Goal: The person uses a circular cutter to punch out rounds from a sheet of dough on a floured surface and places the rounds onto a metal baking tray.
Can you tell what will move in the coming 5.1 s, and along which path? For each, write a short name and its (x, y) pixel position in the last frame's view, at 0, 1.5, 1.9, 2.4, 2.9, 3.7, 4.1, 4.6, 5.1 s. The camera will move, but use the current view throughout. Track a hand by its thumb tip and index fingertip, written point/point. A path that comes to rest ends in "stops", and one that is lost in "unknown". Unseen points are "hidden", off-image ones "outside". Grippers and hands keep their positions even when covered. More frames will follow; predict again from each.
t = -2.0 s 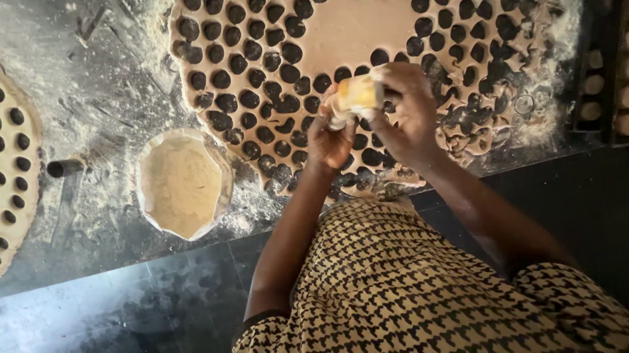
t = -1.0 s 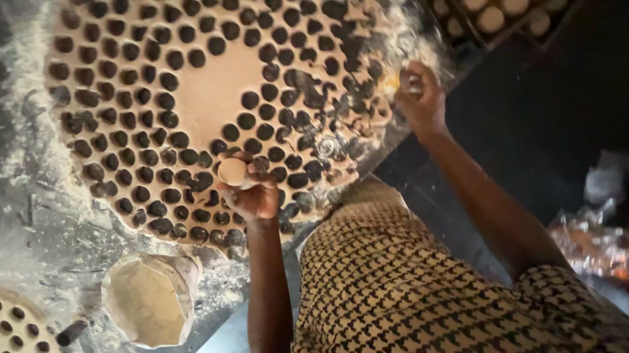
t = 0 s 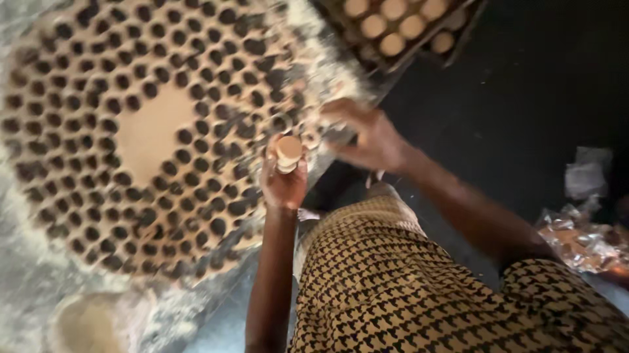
stack of dough rounds: (288, 152) (335, 68) (351, 70) (382, 18) (384, 21) (368, 47) (387, 0) outside hidden
left hand: (269, 155)/(278, 135) (322, 71)/(320, 60) (339, 76)/(335, 64) (365, 23)/(362, 10) (366, 14)/(366, 4) (348, 44)/(348, 31) outside outside (342, 33)/(348, 6)
right hand: (328, 141)/(322, 116) outside outside outside outside outside outside outside outside

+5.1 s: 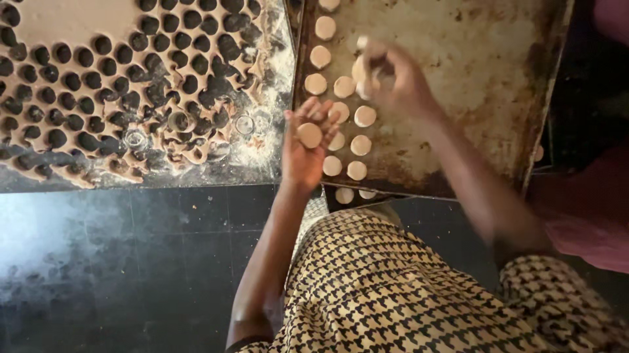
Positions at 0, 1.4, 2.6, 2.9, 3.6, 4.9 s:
yellowish cylindrical dough cutter: (179, 121) (179, 121) (179, 121) (179, 121) hidden (199, 125)
dough round: (360, 71) (349, 59) stops
dough round: (310, 135) (373, 116) (379, 57) (373, 58) hidden (261, 67)
left hand: (285, 113)/(315, 99) (315, 99)/(378, 70) (193, 192)/(228, 124) (194, 183)/(232, 116) (185, 181)/(227, 118) (128, 149)/(114, 120)
right hand: (360, 85)/(359, 53) (355, 130)/(357, 103) (384, 70)/(371, 27) (376, 72)/(371, 30) (348, 76)/(344, 42) (216, 135)/(216, 112)

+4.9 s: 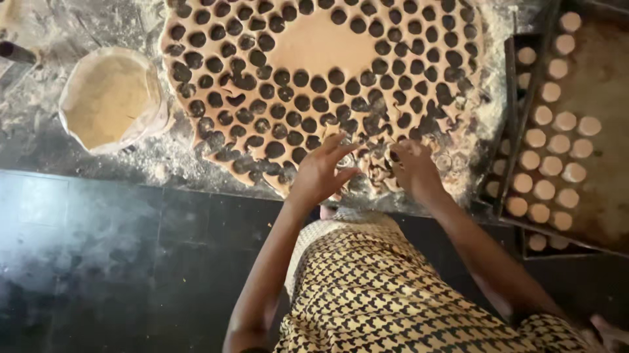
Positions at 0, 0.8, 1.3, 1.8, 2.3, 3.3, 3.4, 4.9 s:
yellowish cylindrical dough cutter: (396, 155) (284, 103) (291, 119) (268, 123) (154, 94) (314, 132) (304, 127) (321, 104)
left hand: (358, 170)/(355, 143) (258, 113)/(258, 101) (250, 104)/(261, 108) (238, 135)/(274, 96) (240, 171)/(246, 142) (238, 140)/(246, 118) (241, 129)/(247, 106) (311, 111)/(307, 74)
right hand: (394, 165)/(396, 145) (273, 109)/(288, 84) (286, 134)/(280, 122) (251, 137)/(254, 122) (145, 104)/(126, 74) (305, 131)/(304, 105) (307, 136)/(310, 116) (328, 104)/(334, 89)

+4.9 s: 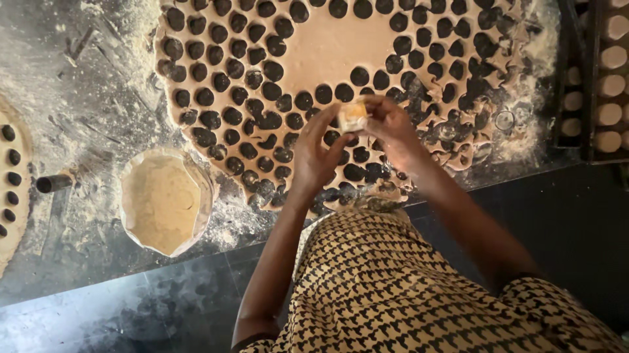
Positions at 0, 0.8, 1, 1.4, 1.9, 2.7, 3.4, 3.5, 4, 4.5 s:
yellowish cylindrical dough cutter: (352, 117) (380, 32) (390, 20) (359, 95) (401, 64) (375, 55) (411, 61) (389, 62) (382, 94) (373, 131)
left hand: (352, 137)/(335, 103) (341, 131)/(317, 92) (349, 132)/(326, 91) (325, 90)/(348, 80) (319, 100)/(329, 102) (301, 104)/(318, 105) (318, 110)/(330, 112) (315, 113)/(327, 114) (314, 109)/(331, 106) (302, 110)/(320, 116)
right hand: (364, 121)/(362, 99) (378, 46)/(376, 22) (395, 20)/(399, 2) (378, 84)/(384, 68) (401, 73)/(411, 46) (374, 64)/(375, 42) (396, 54)/(400, 49) (373, 69)/(385, 50) (384, 61)/(387, 52) (349, 132)/(354, 116)

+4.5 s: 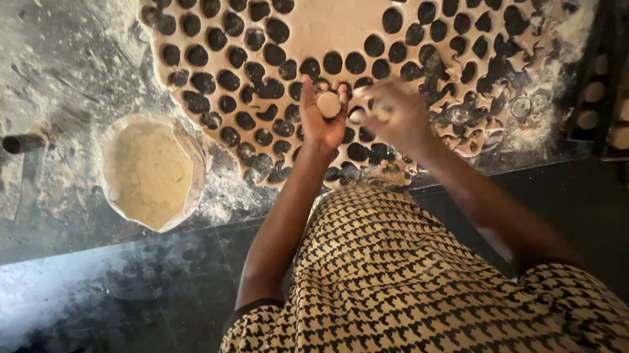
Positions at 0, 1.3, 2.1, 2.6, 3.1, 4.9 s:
yellowish cylindrical dough cutter: (381, 111) hidden (404, 11) (414, 21) outside outside
stack of dough rounds: (328, 104) (306, 108) (338, 77) (327, 83) (299, 96) (304, 92)
left hand: (303, 81)/(322, 89) (275, 92)/(305, 97) (320, 62)/(337, 58) (300, 74)/(328, 66) (274, 84)/(293, 79) (287, 92)/(298, 74)

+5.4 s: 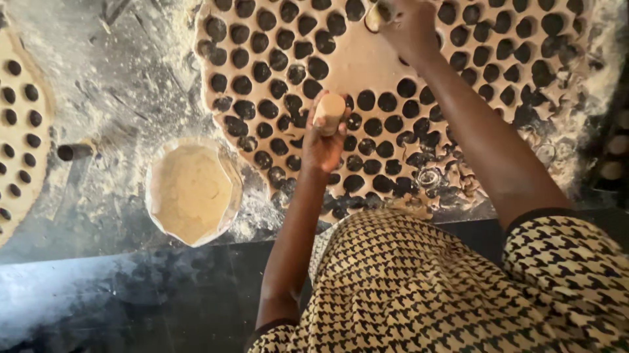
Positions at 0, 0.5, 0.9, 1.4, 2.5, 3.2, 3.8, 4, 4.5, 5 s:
yellowish cylindrical dough cutter: (378, 17) (450, 44) (486, 103) hidden hidden hidden hidden hidden hidden hidden
stack of dough rounds: (329, 112) (358, 104) (376, 123) (381, 146) (625, 151) (570, 146) outside (628, 127) (561, 132) (580, 131)
left hand: (321, 117)/(326, 91) (351, 105)/(355, 81) (359, 128)/(371, 97) (368, 157)/(376, 125) (627, 155)/outside (567, 153)/(561, 125) outside outside (569, 127)/(556, 101) (582, 120)/(576, 99)
right hand: (383, 20)/(388, 5) (450, 61)/(469, 34) (502, 124)/(522, 83) (404, 186)/(421, 142) outside outside outside outside outside outside

